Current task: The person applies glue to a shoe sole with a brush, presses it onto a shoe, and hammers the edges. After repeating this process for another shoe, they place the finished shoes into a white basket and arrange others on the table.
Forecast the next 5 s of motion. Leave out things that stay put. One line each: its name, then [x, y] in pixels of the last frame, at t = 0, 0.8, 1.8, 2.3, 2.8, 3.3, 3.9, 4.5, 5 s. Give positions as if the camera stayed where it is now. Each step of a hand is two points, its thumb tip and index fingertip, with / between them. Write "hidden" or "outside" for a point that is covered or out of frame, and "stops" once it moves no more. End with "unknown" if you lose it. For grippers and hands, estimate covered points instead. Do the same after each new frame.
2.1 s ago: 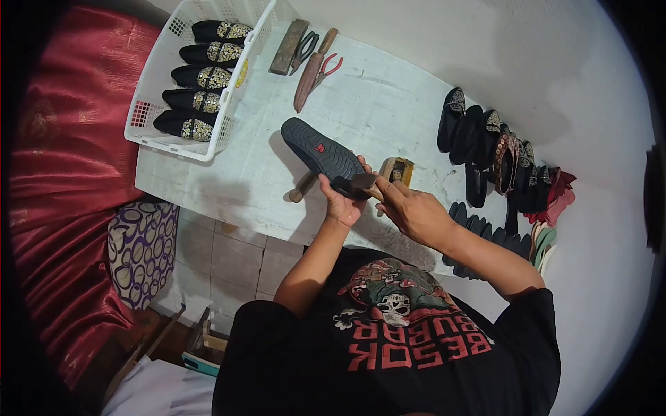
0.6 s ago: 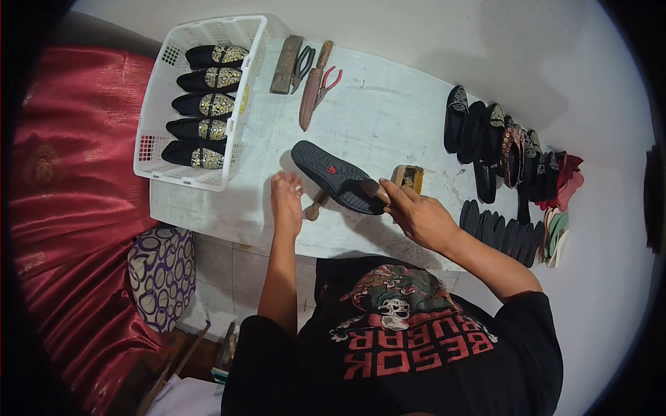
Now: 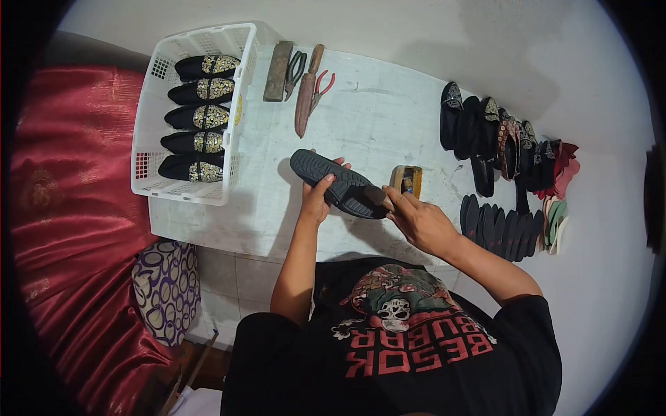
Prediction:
black loafer with gold toe and ribbed sole: [337, 184] [335, 185] [320, 183] [311, 184] [308, 178] [326, 185] [310, 181] [338, 185] [350, 186]
wooden-handled hammer: [385, 201] [373, 175] [352, 186] [333, 180] [314, 168] [348, 163] [314, 164] [393, 173] [398, 171]
left hand: [333, 176]/[316, 152] [332, 177]/[314, 151] [286, 162]/[297, 147] [284, 164]/[296, 147] [285, 161]/[296, 146] [285, 161]/[297, 145] [285, 164]/[296, 146] [277, 163]/[302, 137] [335, 224]/[360, 220]
right hand: [391, 218]/[388, 187] [375, 194]/[378, 166] [356, 205]/[359, 176] [339, 199]/[339, 168] [318, 187]/[320, 156] [342, 181]/[347, 153] [321, 184]/[322, 156] [388, 186]/[387, 162] [402, 187]/[398, 160]

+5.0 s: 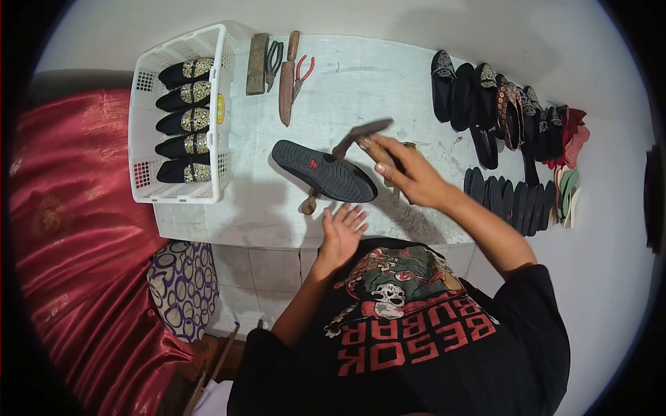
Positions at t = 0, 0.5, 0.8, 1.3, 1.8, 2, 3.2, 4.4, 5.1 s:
black loafer with gold toe and ribbed sole: [324, 172] [324, 174] [323, 176] [321, 174] [318, 171] [320, 172] [344, 191] [321, 177] [438, 241]
wooden-handled hammer: [375, 151] [377, 178] [380, 197] [392, 205] [376, 196] [376, 185] [442, 191] [446, 196] [446, 196]
left hand: [323, 210]/[352, 204] [326, 199]/[348, 157] [324, 201]/[351, 160] [325, 207]/[349, 161] [326, 207]/[350, 161] [328, 197]/[350, 162] [330, 199]/[353, 163] [283, 140]/[291, 132] [399, 196]/[403, 186]
right hand: [378, 167]/[374, 139] [388, 196]/[378, 163] [391, 211]/[379, 179] [398, 221]/[389, 189] [381, 213]/[370, 182] [381, 204]/[373, 168] [444, 206]/[449, 188] [361, 191]/[362, 166] [455, 237]/[457, 211]

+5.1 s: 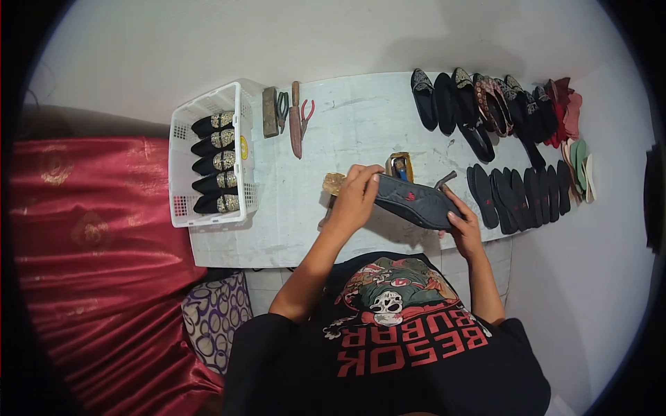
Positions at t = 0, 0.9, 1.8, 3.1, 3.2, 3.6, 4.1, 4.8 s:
black loafer with gold toe and ribbed sole: [414, 202] [376, 263] [315, 250] [183, 151] [192, 138] [205, 124] [218, 121] [213, 120]
left hand: [377, 176]/[382, 170] [342, 263]/[343, 257] [285, 258]/[274, 238] [170, 172]/[160, 156] [172, 157]/[165, 140] [181, 140]/[183, 119] [191, 131]/[196, 117] [193, 137]/[191, 112]
right hand: [449, 213]/[447, 191] [408, 258]/[401, 249] [357, 265]/[355, 253] [201, 136]/[206, 129] [216, 125]/[220, 119] [227, 115]/[230, 109] [235, 112]/[240, 109] [220, 117]/[240, 105]

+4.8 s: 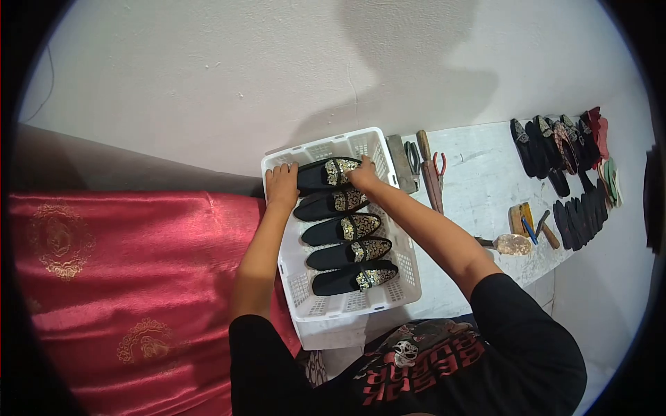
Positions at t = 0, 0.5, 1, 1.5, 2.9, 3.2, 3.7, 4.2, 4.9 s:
black loafer with gold toe and bare tan underside: [547, 142] [547, 142] [547, 142] [547, 142] [547, 142] [547, 142] [547, 142] [556, 149] [577, 214]
left hand: [297, 195]/[293, 161] [293, 216]/[285, 195] [336, 313]/[337, 308] [463, 334]/[466, 332] [515, 299]/[516, 297] [555, 279]/[556, 276] [562, 190]/[558, 183] [562, 172]/[551, 172] [583, 199]/[582, 203]
right hand: [344, 171]/[362, 155] [400, 232]/[393, 209] [434, 328]/[424, 322] [477, 344]/[472, 338] [547, 309]/[543, 304] [554, 299]/[551, 294] [573, 198]/[573, 183] [570, 177]/[570, 169] [587, 219]/[587, 211]

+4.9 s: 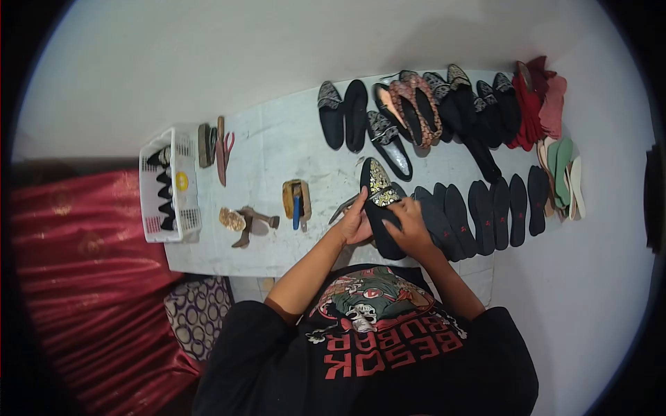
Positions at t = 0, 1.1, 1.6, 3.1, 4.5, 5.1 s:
black loafer with gold toe and bare tan underside: [382, 208] [296, 213] [357, 211] [219, 216] [239, 216] [225, 218]
left hand: [364, 186]/[394, 193] [270, 210]/[298, 212] [345, 221]/[353, 210] [198, 217]/[193, 197] [245, 229]/[245, 220] [269, 254]/[272, 257]
right hand: [388, 221]/[389, 208] [356, 251]/[365, 225] [352, 247]/[368, 211] [235, 223]/[239, 209] [245, 227]/[254, 230] [331, 252]/[338, 250]

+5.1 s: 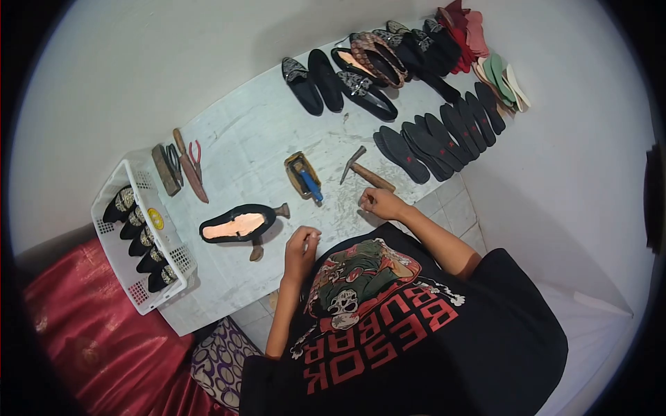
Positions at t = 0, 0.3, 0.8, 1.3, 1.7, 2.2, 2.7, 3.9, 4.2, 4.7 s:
black rubber sole: [404, 154] [400, 151] [406, 145] [357, 194] [324, 232] [318, 240] [321, 245] [327, 209] [333, 209] [326, 222]
blue-handled glue brush: [308, 182] [308, 182] [308, 182] [308, 182] [308, 182] [304, 178] [305, 156] [317, 177] [331, 206] [299, 162]
left hand: [314, 233]/[317, 235] [359, 210]/[359, 205] [400, 165]/[391, 158] [367, 196]/[317, 180] [328, 240]/[319, 218] [301, 241]/[324, 232] [298, 244]/[327, 232] [302, 211]/[329, 195] [309, 210]/[328, 193] [306, 222]/[328, 209]
right hand: [364, 207]/[366, 203] [411, 177]/[417, 157] [417, 160]/[415, 148] [380, 180]/[377, 199] [339, 192]/[316, 175] [309, 186]/[297, 177] [308, 154]/[308, 153] [322, 190]/[316, 181] [342, 216]/[328, 206] [293, 153]/[300, 154]

